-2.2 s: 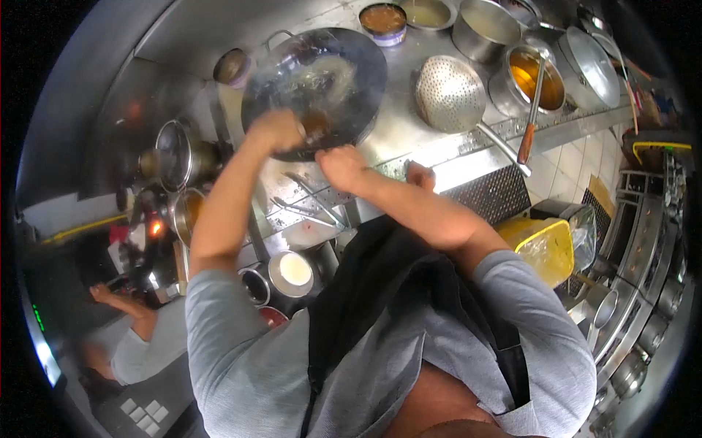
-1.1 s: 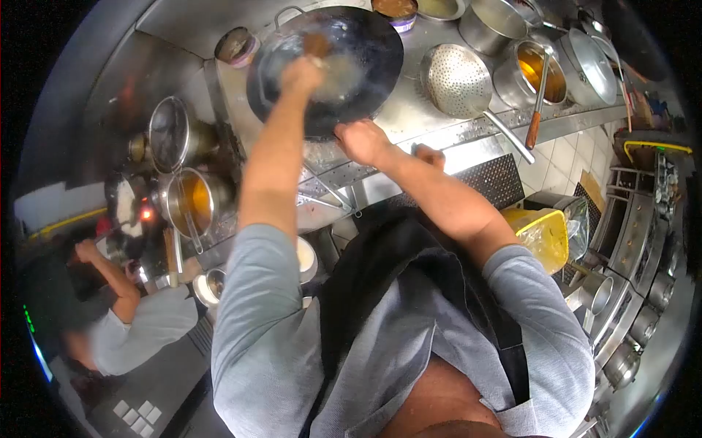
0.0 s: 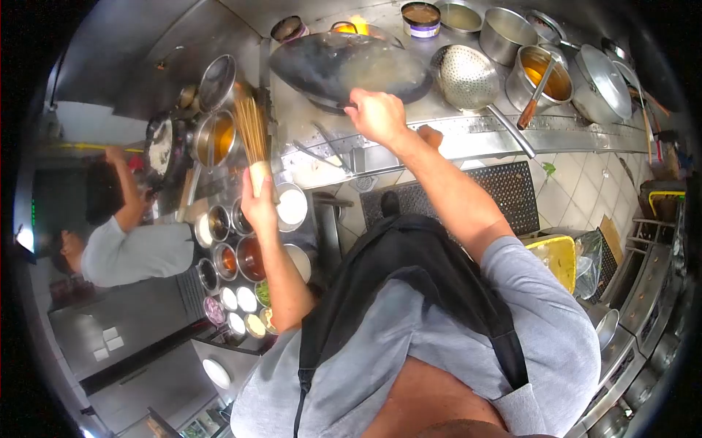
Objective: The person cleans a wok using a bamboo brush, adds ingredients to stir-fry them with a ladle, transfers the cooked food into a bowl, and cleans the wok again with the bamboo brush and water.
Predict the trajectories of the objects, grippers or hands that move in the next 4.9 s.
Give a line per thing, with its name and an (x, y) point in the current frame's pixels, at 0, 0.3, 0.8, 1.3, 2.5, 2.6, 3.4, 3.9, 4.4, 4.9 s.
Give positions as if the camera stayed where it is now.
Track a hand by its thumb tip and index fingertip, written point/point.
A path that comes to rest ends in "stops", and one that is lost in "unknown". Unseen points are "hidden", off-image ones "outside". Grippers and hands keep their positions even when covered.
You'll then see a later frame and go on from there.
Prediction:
black wok: (350, 69) (351, 58) (357, 43) (338, 55) (353, 43) (353, 43) (344, 53) stops
bamboo brush: (253, 142) (272, 148) (298, 154) (294, 149) (302, 149) stops
long metal ladle with wooden handle: (540, 84) (540, 84) (540, 84) (540, 84) (481, 32) (475, 29) (434, 37) (424, 41) (476, 29) (476, 13)
left hand: (266, 177)/(247, 169) (287, 172)/(270, 168) (318, 166)/(297, 162) (338, 164)/(336, 156) (346, 166)/(346, 160) (349, 171)/(349, 165) (355, 94)/(353, 92) (334, 102)/(336, 94) (323, 162)/(324, 154) (318, 157)/(306, 150)
right hand: (349, 110)/(359, 105) (353, 98)/(365, 95) (354, 77)/(364, 78) (333, 102)/(338, 100) (483, 47)/(489, 47) (478, 37)/(479, 40) (480, 47)/(452, 52) (454, 68)/(448, 66) (481, 43)/(483, 43) (494, 13)/(482, 15)

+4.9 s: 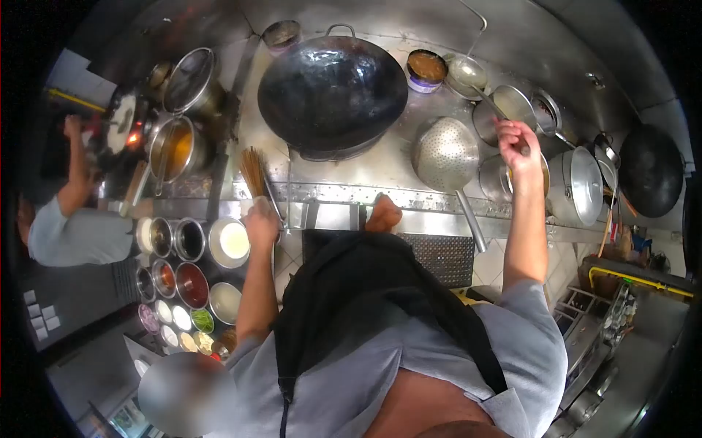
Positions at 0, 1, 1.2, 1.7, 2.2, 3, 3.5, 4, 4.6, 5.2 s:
black wok: (332, 93) (332, 93) (332, 93) (332, 93) (334, 92) (333, 118) (334, 105) (350, 91) (326, 99) (330, 100)
bamboo brush: (256, 182) (246, 131) (310, 113) (335, 130) (308, 90) (238, 105) (247, 174) (250, 172) (252, 177) (252, 177)
long metal ladle with wooden handle: (491, 106) (519, 171) (532, 201) (531, 191) (524, 200) stops
left hand: (271, 212)/(260, 200) (246, 177)/(231, 160) (281, 146)/(280, 118) (325, 136)/(324, 124) (308, 108)/(304, 103) (229, 143)/(215, 125) (252, 203)/(239, 194) (264, 204)/(250, 185) (260, 204)/(266, 199) (474, 236)/(482, 218)
right hand: (511, 122)/(498, 118) (485, 222)/(502, 209) (503, 227)/(512, 222) (505, 212)/(528, 203) (310, 164)/(311, 155) (335, 193)/(343, 191) (323, 174)/(335, 174) (340, 162)/(345, 166) (303, 167)/(308, 167) (438, 277)/(440, 270)

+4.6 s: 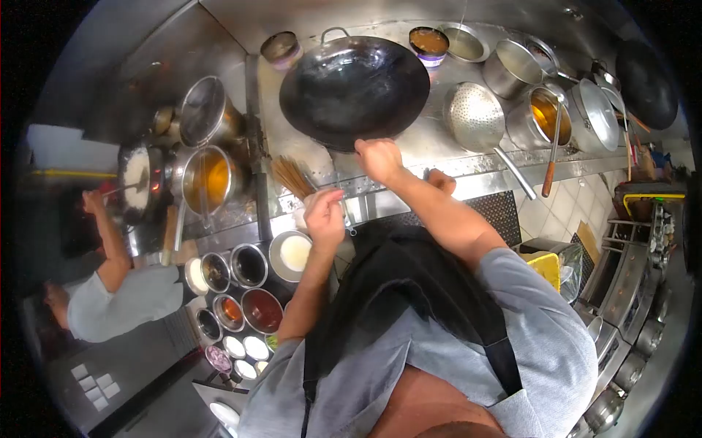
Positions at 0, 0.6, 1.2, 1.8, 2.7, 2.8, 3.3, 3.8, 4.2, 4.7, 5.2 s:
long metal ladle with wooden handle: (555, 140) (555, 140) (567, 148) (570, 158) (354, 123) (340, 134) (383, 274) (458, 432) outside outside outside
small steel bowl: hidden hidden hidden hidden hidden hidden (463, 432) (463, 432) (463, 432) (461, 436) (375, 429)
pale yellow food chunks: hidden hidden hidden hidden hidden hidden (462, 433) (462, 433) (462, 433) (461, 437) (374, 428)
left hand: (332, 199)/(339, 192) (529, 181)/(530, 163) (549, 191)/(546, 179) (555, 192)/(551, 178) (348, 182)/(339, 158) (348, 189)/(336, 168) (416, 299)/(400, 272) (492, 414)/(468, 408) outside outside outside
right hand: (360, 156)/(365, 155) (506, 230)/(506, 223) (516, 287)/(514, 289) (517, 267)/(514, 267) (480, 230)/(478, 223) (470, 218)/(467, 211) (436, 220)/(432, 219) (427, 345)/(428, 344) (455, 434)/(456, 429) (454, 434)/(452, 431) (365, 415)/(367, 411)

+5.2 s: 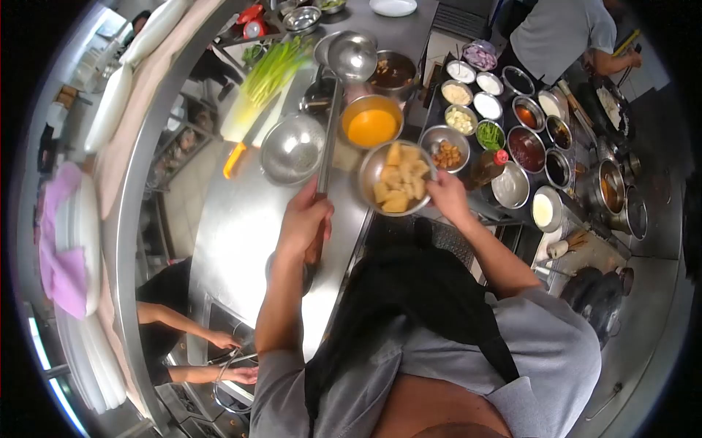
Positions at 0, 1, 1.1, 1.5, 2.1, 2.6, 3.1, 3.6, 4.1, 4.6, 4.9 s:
long metal ladle with wooden handle: (329, 142) (381, 97) (380, 100) (373, 96) (382, 92) (387, 100) (365, 101) (347, 162) (526, 291) (595, 323) (604, 310)
small steel bowl: (397, 178) (446, 133) (444, 133) (442, 131) (445, 134) (442, 130) (427, 105) (418, 112) (541, 283) (566, 383) (558, 393)
pale yellow food chunks: (400, 178) (435, 144) (434, 146) (430, 147) (429, 152) (426, 150) (421, 115) (406, 111) (503, 254) (541, 361) (527, 381)
left hand: (327, 205)/(325, 177) (372, 132)/(365, 124) (379, 140)/(365, 129) (372, 147)/(358, 126) (368, 114)/(366, 111) (371, 130)/(372, 127) (343, 135)/(343, 136) (296, 245)/(315, 211) (470, 332)/(476, 305) (579, 323)/(585, 312) (587, 307)/(595, 299)
right hand: (426, 182)/(427, 186) (468, 152)/(467, 156) (467, 152)/(466, 157) (465, 151)/(464, 155) (466, 155)/(467, 160) (463, 152)/(463, 158) (447, 124)/(444, 129) (433, 128)/(430, 133) (531, 290)/(527, 290) (542, 390)/(542, 386) (529, 403)/(529, 400)

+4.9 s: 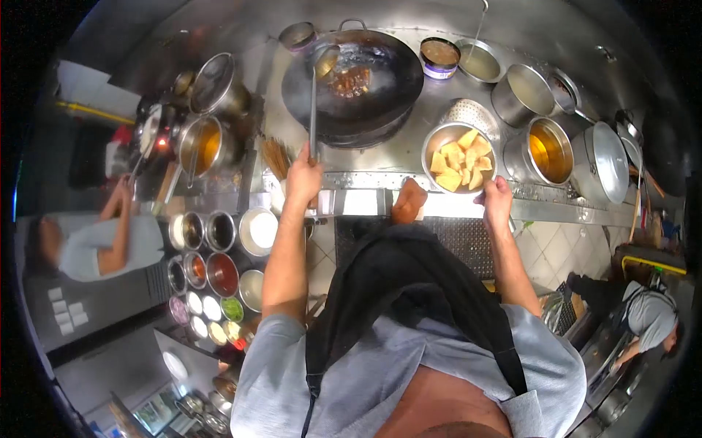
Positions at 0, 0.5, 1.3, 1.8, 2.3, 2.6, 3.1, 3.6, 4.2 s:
long metal ladle with wooden handle: (314, 118) (307, 127) (278, 130) (294, 141) (341, 153) (295, 150) (293, 124) (272, 128) (271, 172)
small steel bowl: (458, 159) (420, 135) (343, 38) (514, 261) (459, 411) (453, 419) hidden hidden hidden
orange cloth: (409, 200) (409, 200) (409, 200) (409, 200) (409, 200) (409, 200) (409, 200) (387, 183) (361, 151)
pale yellow food chunks: (461, 160) (451, 147) (351, 86) (351, 86) (351, 86) (351, 86) (349, 96) (335, 91) (337, 96)
left hand: (319, 165)/(308, 144) (302, 162)/(302, 142) (276, 179)/(269, 157) (287, 190)/(281, 166) (335, 194)/(327, 167) (305, 181)/(307, 177) (263, 146)/(276, 131) (263, 176)/(258, 156) (238, 220)/(244, 193)
right hand: (486, 179)/(482, 180) (462, 168)/(459, 168) (384, 53)/(385, 52) (505, 269)/(501, 266) (445, 409)/(446, 401) (465, 357)/(465, 351) (405, 204)/(422, 198) (392, 172)/(378, 171) (356, 139)/(351, 139)

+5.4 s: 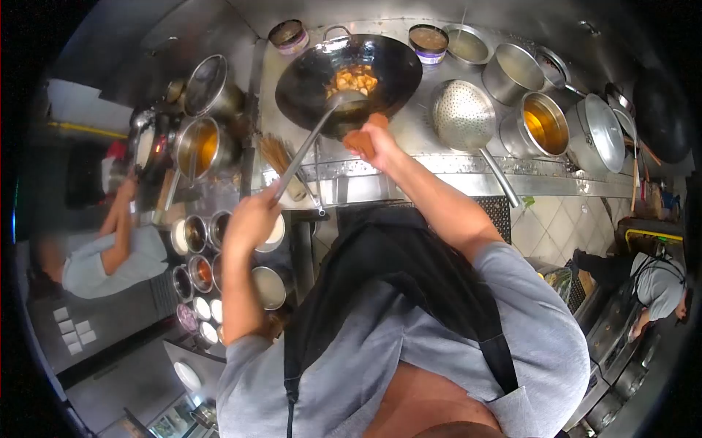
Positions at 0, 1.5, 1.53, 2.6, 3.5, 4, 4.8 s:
black wok: (349, 84) (343, 84) (345, 86) (351, 90) (346, 75) (347, 83) (359, 111)
long metal ladle with wooden handle: (304, 150) (305, 135) (304, 132) (312, 139) (313, 104) (303, 148) (303, 146)
orange cloth: (363, 138) (369, 142) (371, 150) (376, 161) (369, 126) (366, 134) (389, 191)
pale yellow food chunks: (352, 81) (340, 79) (338, 70) (346, 71) (352, 74) (340, 83) (343, 64)
left hand: (279, 208)/(278, 178) (286, 184)/(285, 161) (289, 183)/(286, 160) (300, 192)/(296, 169) (301, 146)/(298, 126) (276, 199)/(277, 173) (289, 220)/(283, 190)
right hand: (363, 133)/(355, 136) (365, 135)/(356, 140) (368, 144)/(359, 148) (373, 153)/(366, 156) (364, 118)/(356, 122) (362, 126)/(358, 130) (384, 178)/(377, 175)

